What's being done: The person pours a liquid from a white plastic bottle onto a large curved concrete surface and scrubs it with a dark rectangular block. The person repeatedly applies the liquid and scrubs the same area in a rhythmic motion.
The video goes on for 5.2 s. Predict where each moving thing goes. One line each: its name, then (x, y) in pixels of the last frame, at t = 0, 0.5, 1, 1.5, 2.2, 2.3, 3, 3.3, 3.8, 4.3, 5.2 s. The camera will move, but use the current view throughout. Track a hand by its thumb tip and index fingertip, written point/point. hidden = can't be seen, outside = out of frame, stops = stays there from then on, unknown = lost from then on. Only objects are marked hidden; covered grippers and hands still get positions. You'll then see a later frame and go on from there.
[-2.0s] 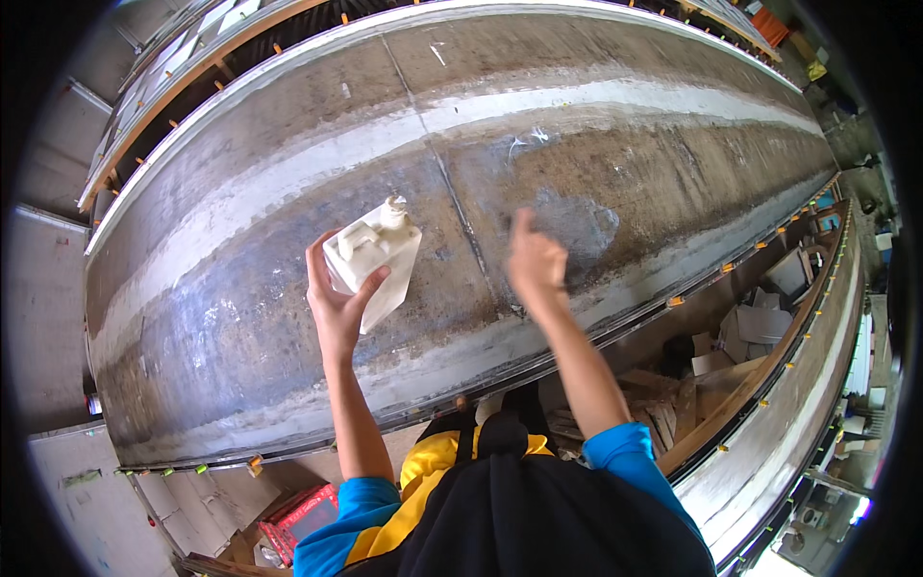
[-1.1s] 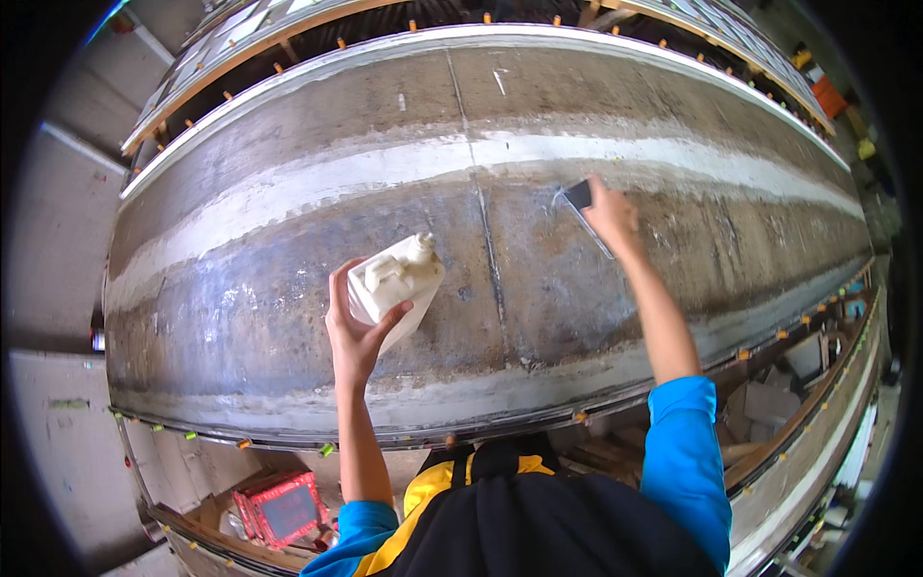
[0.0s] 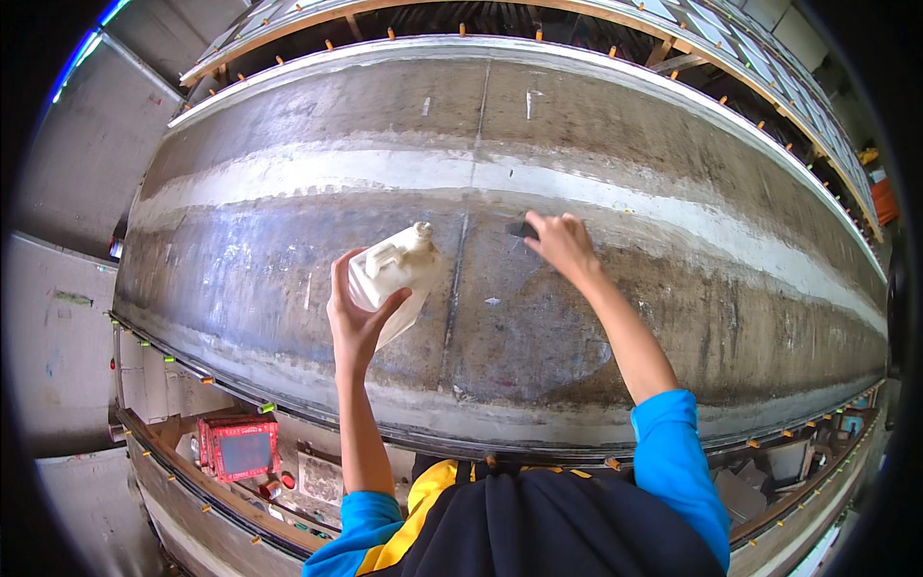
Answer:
white plastic bottle: (397, 278) (400, 279) (405, 282) (350, 313) (351, 306) (356, 309) (363, 312) (391, 311) (455, 321) (583, 278) (548, 216)
dark rectangular scraper: (524, 229) (548, 239) (560, 235) (491, 212) (448, 326) (445, 404) (583, 379) (472, 345) (539, 342) (691, 362) (697, 329)
left hand: (412, 293)/(366, 253) (414, 292)/(369, 251) (419, 299)/(373, 255) (362, 326)/(314, 294) (365, 321)/(328, 277) (368, 325)/(335, 276) (372, 332)/(347, 275) (401, 332)/(375, 276) (471, 340)/(444, 285) (610, 313)/(643, 277) (583, 241)/(605, 206)
right hand: (528, 240)/(529, 227) (555, 248)/(560, 238) (567, 241)/(571, 229) (495, 213)/(497, 205) (473, 332)/(463, 327) (454, 410)/(444, 395) (581, 363)/(624, 348) (461, 334)/(494, 314) (541, 320)/(568, 297) (701, 350)/(724, 346) (703, 327)/(723, 314)

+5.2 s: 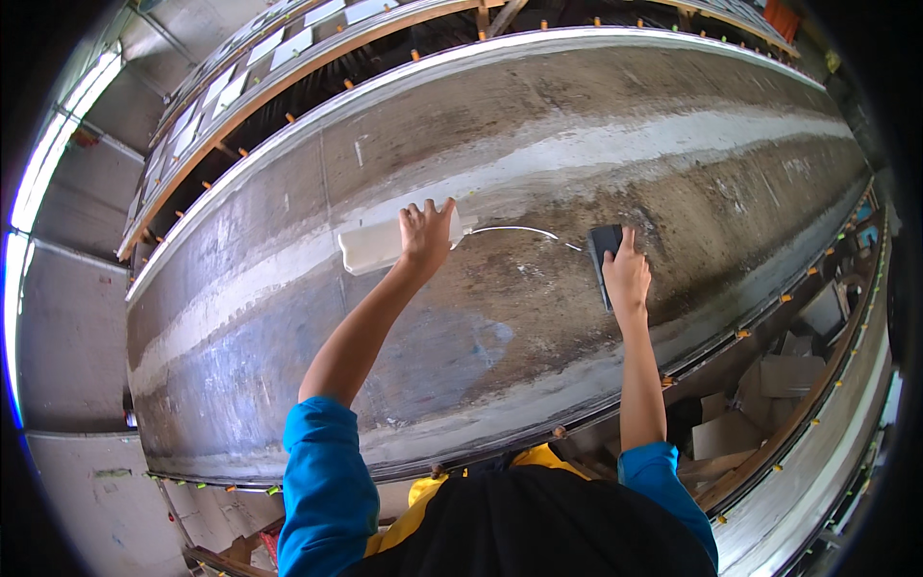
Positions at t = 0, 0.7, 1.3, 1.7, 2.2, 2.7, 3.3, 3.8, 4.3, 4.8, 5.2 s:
white plastic bottle: (401, 239) (345, 270) (318, 314) (322, 331) (352, 331) (375, 329) (329, 352) (347, 325) (378, 307) (374, 327) (366, 342)
dark rectangular scraper: (607, 260) (518, 221) (433, 294) (463, 288) (494, 301) (492, 288) (426, 238) (553, 215) (565, 205) (489, 208) (520, 277)
left hand: (447, 242)/(447, 201) (356, 278)/(321, 249) (333, 319)/(294, 297) (335, 336)/(293, 318) (364, 338)/(319, 317) (388, 339)/(343, 316) (343, 355)/(300, 339) (361, 331)/(317, 310) (393, 314)/(350, 289) (388, 332)/(342, 312) (381, 349)/(332, 330)
right hand: (613, 254)/(627, 229) (524, 226)/(530, 220) (457, 285)/(437, 281) (481, 283)/(463, 284) (517, 298)/(498, 298) (510, 281)/(499, 270) (433, 245)/(437, 224) (549, 202)/(560, 182) (566, 201)/(574, 192) (501, 212)/(489, 200) (525, 287)/(515, 277)

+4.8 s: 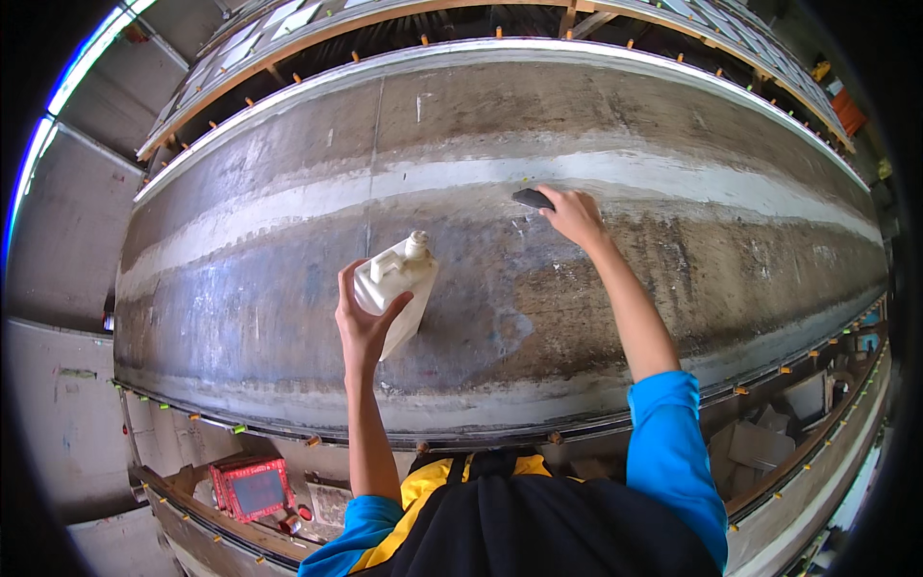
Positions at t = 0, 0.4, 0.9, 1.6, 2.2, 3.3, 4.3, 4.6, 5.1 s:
white plastic bottle: (397, 287) (385, 300) (389, 300) (351, 331) (271, 331) (335, 273) (362, 274) (380, 296) (388, 348)
dark rectangular scraper: (534, 199) (549, 274) (561, 274) (503, 374) (496, 284) (589, 232) (544, 319) (529, 326) (650, 344)
left hand: (411, 296)/(367, 263) (400, 311)/(352, 279) (404, 310)/(357, 276) (363, 344)/(327, 302) (283, 337)/(248, 318) (343, 276)/(299, 264) (374, 283)/(328, 252) (391, 313)/(353, 270) (429, 366)/(444, 333)
right hand: (544, 207)/(536, 192) (550, 285)/(543, 273) (577, 293)/(568, 285) (522, 394)/(508, 379) (484, 279)/(517, 271) (590, 216)/(619, 202) (549, 310)/(586, 294) (539, 316)/(570, 307) (659, 338)/(688, 329)

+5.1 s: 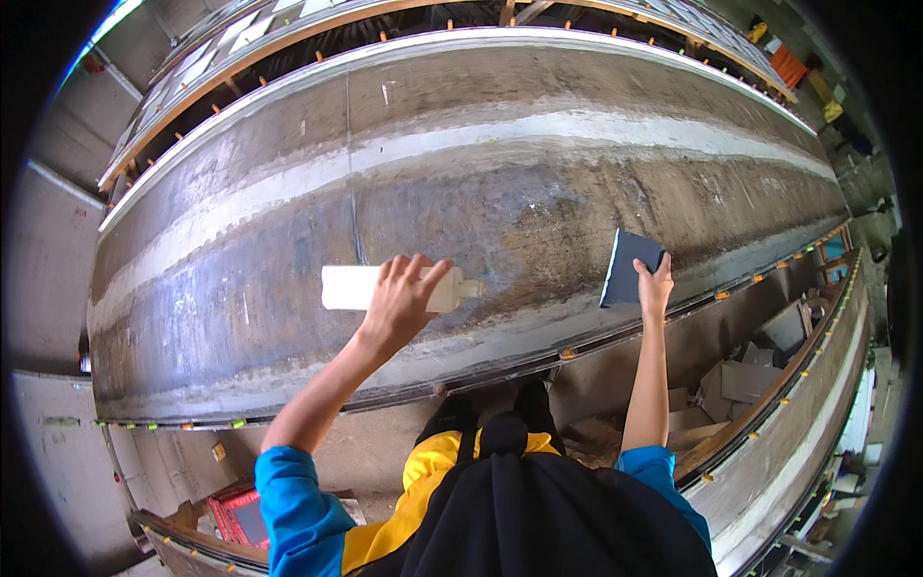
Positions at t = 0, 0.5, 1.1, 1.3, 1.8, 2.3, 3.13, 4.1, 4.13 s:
white plastic bottle: (392, 287) (464, 272) (529, 223) (501, 227) (410, 254) (372, 269) (327, 300) stops
dark rectangular scraper: (630, 268) (675, 255) (690, 260) (643, 251) (517, 251) (478, 270) (534, 291) (467, 322) (453, 333)
left hand: (434, 302)/(447, 262) (501, 287)/(524, 265) (562, 241)/(579, 205) (535, 234)/(532, 190) (422, 263)/(374, 231) (379, 276)/(330, 256) (336, 308)/(288, 294) stops
right hand: (638, 260)/(662, 250) (684, 251)/(694, 244) (695, 256)/(706, 250) (647, 249)/(662, 231) (526, 262)/(530, 250) (499, 289)/(491, 264) (545, 304)/(538, 290) (482, 312)/(461, 311) (477, 313)/(456, 311)

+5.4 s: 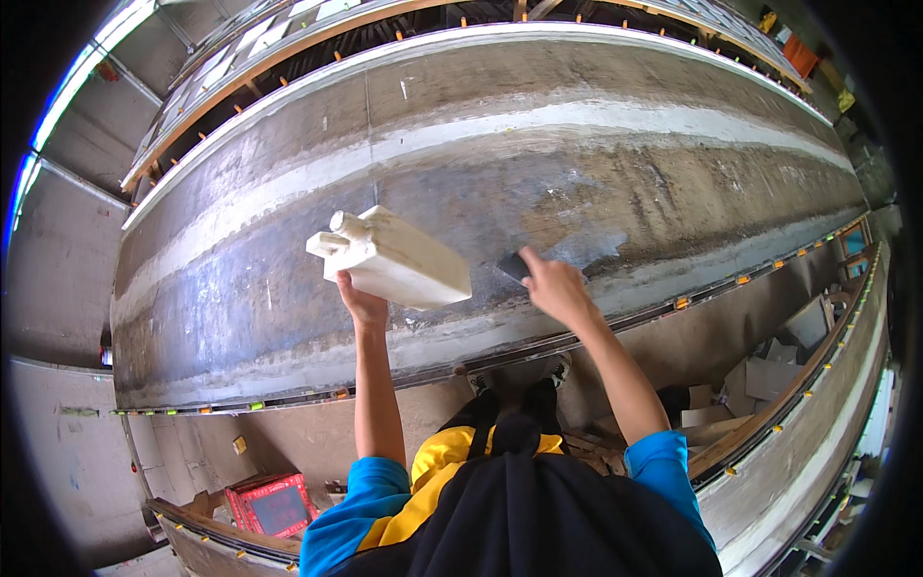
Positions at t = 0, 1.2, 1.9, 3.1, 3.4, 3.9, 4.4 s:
white plastic bottle: (389, 260) (466, 252) (441, 244) (402, 253) (412, 275) (470, 303) (457, 285)
dark rectangular scraper: (515, 267) (544, 227) (589, 187) (520, 183) (529, 213) (518, 167) (538, 197)
left hand: (336, 267)/(351, 242) (461, 264)/(436, 215) (439, 248)/(408, 215) (399, 265)/(367, 236) (419, 286)/(370, 264) (482, 316)/(411, 307) (467, 294)/(401, 282)
right hand: (520, 279)/(521, 255) (559, 209)/(565, 201) (593, 180)/(607, 158) (527, 196)/(525, 181) (554, 217)/(539, 204) (526, 172)/(511, 159) (552, 201)/(542, 194)

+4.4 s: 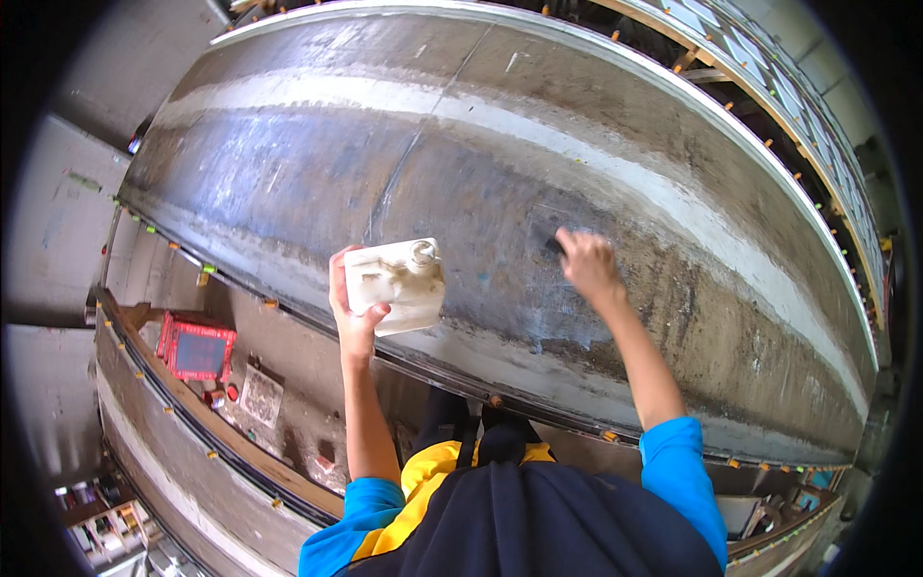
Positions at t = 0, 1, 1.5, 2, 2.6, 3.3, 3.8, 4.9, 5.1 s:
white plastic bottle: (395, 287) (394, 222) (421, 222) (398, 225) (381, 214) (401, 212) (426, 253) (330, 316) (314, 308)
dark rectangular scraper: (555, 244) (508, 238) (575, 251) (563, 233) (631, 234) (591, 231) (568, 295) (442, 305) (429, 331)
left hand: (389, 304)/(356, 251) (380, 231)/(370, 185) (406, 229)/(394, 181) (385, 233)/(370, 187) (363, 221)/(349, 183) (386, 216)/(376, 176) (417, 265)/(390, 208) (308, 341)/(271, 313) (293, 334)/(259, 308)
right hand: (566, 256)/(561, 244) (519, 227)/(554, 206) (585, 265)/(596, 252) (577, 246)/(594, 224) (619, 216)/(649, 204) (596, 254)/(602, 241) (594, 319)/(582, 306) (466, 319)/(454, 298) (458, 338)/(441, 319)

